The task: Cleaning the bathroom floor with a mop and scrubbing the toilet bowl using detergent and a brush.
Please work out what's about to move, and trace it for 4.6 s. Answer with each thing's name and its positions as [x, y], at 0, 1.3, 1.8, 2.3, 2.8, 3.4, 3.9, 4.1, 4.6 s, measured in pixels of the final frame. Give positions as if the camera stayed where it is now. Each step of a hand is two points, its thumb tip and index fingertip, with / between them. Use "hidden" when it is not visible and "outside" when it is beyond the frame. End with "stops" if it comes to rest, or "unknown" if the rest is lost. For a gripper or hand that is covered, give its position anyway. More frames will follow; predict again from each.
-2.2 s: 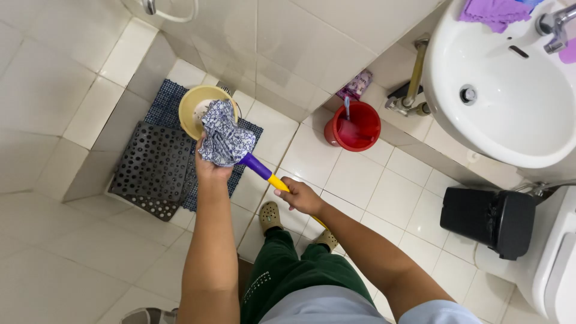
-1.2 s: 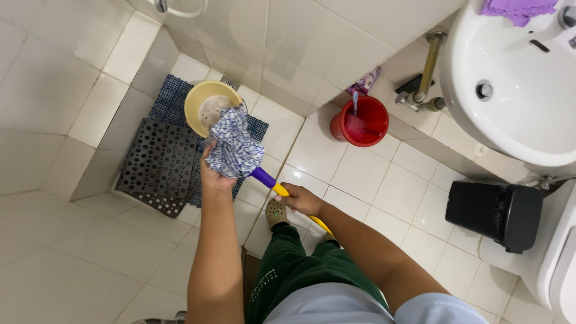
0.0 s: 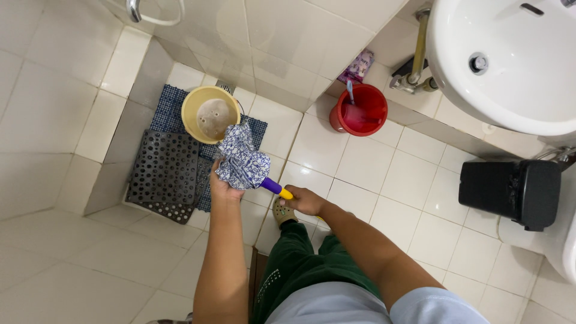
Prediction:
mop with yellow handle and blue-white head: [254, 174] [258, 188] [263, 189] [268, 186] [270, 181] [278, 185] [279, 183] [277, 184] [276, 188]
left hand: [224, 154]/[234, 144] [229, 147]/[199, 149] [230, 141]/[236, 147] [236, 141]/[241, 142] [248, 138]/[234, 138] [271, 158]/[247, 149] [255, 147]/[246, 141] [256, 147]/[248, 129] [248, 138]/[253, 141]
right hand: [279, 200]/[280, 198] [239, 153]/[238, 136] [237, 148]/[245, 137] [244, 139]/[264, 138] [256, 131]/[255, 132] [258, 138]/[272, 120] [254, 134]/[251, 140] [256, 138]/[254, 140] [257, 133]/[256, 142]

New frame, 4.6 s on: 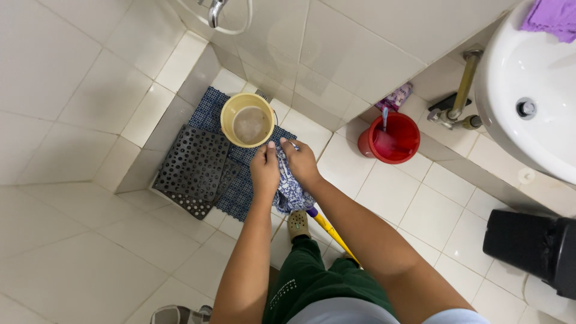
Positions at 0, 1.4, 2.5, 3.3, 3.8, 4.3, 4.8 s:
mop with yellow handle and blue-white head: [297, 196] [299, 185] [301, 186] [299, 184] [298, 183] [296, 186] [281, 161]
left hand: [273, 144]/[277, 148] [293, 144]/[281, 134] [289, 145]/[279, 142] [284, 142]/[278, 141] [283, 141]/[282, 127] [280, 140]/[279, 141] [260, 133]/[259, 133]
right hand: [282, 140]/[280, 149] [281, 168]/[287, 138] [296, 143]/[294, 123] [289, 132]/[285, 137] [289, 132]/[280, 141] [292, 135]/[289, 143] [267, 170]/[290, 135]

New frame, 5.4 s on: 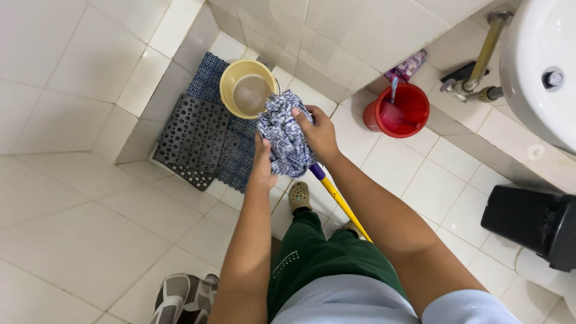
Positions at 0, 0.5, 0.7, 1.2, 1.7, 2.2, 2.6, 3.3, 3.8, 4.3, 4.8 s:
mop with yellow handle and blue-white head: [297, 153] [281, 128] [279, 128] [287, 147] [272, 123] [273, 121] [269, 140] [275, 161] [276, 163] [282, 164] [278, 159]
left hand: [263, 142]/[264, 122] [261, 122]/[260, 122] [257, 124]/[263, 126] [250, 134]/[263, 122] [244, 129]/[246, 125] [245, 126]/[251, 126] [231, 116]/[257, 111] [244, 108]/[253, 104] [265, 110]/[257, 100] [251, 110]/[256, 108] [241, 113]/[244, 107]
right hand: [294, 111]/[300, 111] [270, 123]/[290, 127] [271, 123]/[291, 131] [279, 105]/[296, 117] [265, 132]/[281, 112] [263, 128]/[285, 126] [265, 128]/[286, 122] [256, 106]/[255, 102] [258, 102]/[258, 107] [257, 107]/[264, 117] [270, 107]/[266, 102]

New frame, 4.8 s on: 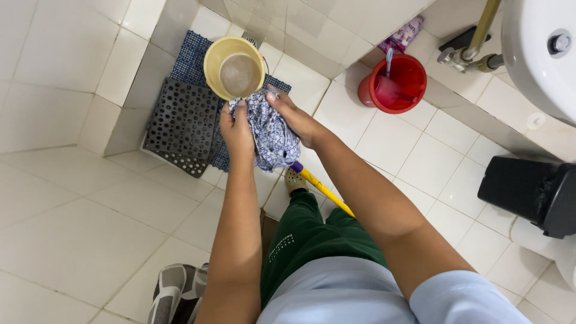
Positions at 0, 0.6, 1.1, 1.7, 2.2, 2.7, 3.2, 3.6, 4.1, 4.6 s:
mop with yellow handle and blue-white head: [281, 148] [288, 146] [292, 153] [290, 149] [299, 138] [287, 109] [288, 110] [291, 118] [290, 101] [284, 111]
left hand: [241, 101]/[244, 95] [255, 91]/[260, 96] [266, 99]/[270, 107] [248, 100]/[253, 102] [254, 121]/[267, 99] [266, 108]/[268, 108] [263, 110]/[266, 112] [285, 120]/[264, 110] [258, 115]/[259, 113] [255, 111]/[258, 109]
right hand: [270, 94]/[268, 88] [270, 98]/[280, 88] [279, 92]/[277, 107] [292, 104]/[294, 95] [295, 128]/[296, 102] [279, 114]/[297, 109] [279, 110]/[293, 103] [287, 89]/[300, 89] [275, 100]/[297, 98] [277, 98]/[293, 95]

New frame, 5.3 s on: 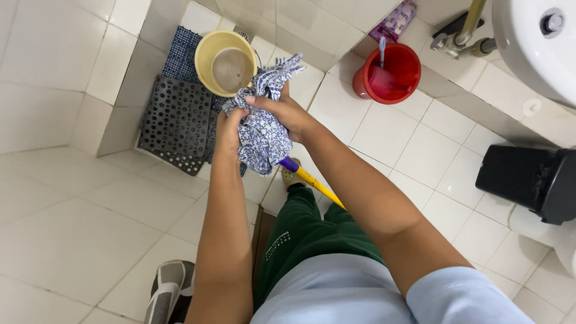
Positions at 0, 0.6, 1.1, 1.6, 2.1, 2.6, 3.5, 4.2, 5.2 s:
mop with yellow handle and blue-white head: [271, 147] [277, 147] [276, 152] [279, 151] [265, 133] [306, 153] [392, 177] [447, 152] [413, 111]
left hand: [243, 109]/[247, 98] [249, 111]/[251, 89] [247, 91]/[253, 91] [247, 94]/[252, 100] [209, 92]/[224, 91] [224, 116]/[222, 126] [395, 177]/[402, 145] [382, 158]/[373, 147] [482, 124]/[476, 83]
right hand: [251, 97]/[270, 77] [256, 82]/[261, 93] [254, 89]/[262, 103] [259, 91]/[261, 95] [288, 154]/[288, 158] [278, 145]/[290, 147] [289, 161]/[296, 145] [354, 177]/[357, 163] [386, 143]/[391, 140]

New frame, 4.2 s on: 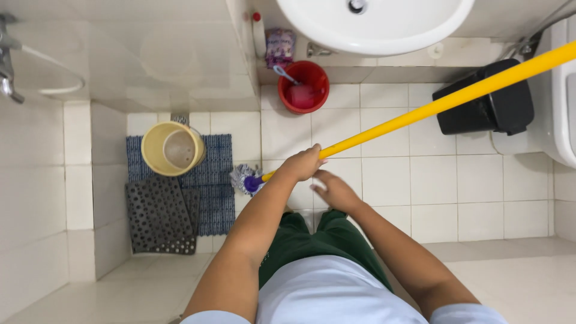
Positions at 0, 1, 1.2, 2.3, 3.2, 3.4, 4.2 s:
mop with yellow handle and blue-white head: [378, 131] [318, 115] [299, 161] [270, 178] [356, 142] [356, 138] [322, 196]
left hand: [328, 160]/[318, 155] [352, 106]/[313, 84] [213, 128]/[161, 133] [216, 218]/[189, 219] [338, 155]/[335, 144] [334, 150]/[336, 139] [242, 203]/[262, 188]
right hand: [312, 187]/[310, 173] [329, 146]/[334, 141] [329, 167]/[326, 161] [283, 192]/[278, 171] [369, 174]/[375, 152] [375, 168]/[382, 148] [302, 201]/[301, 192]

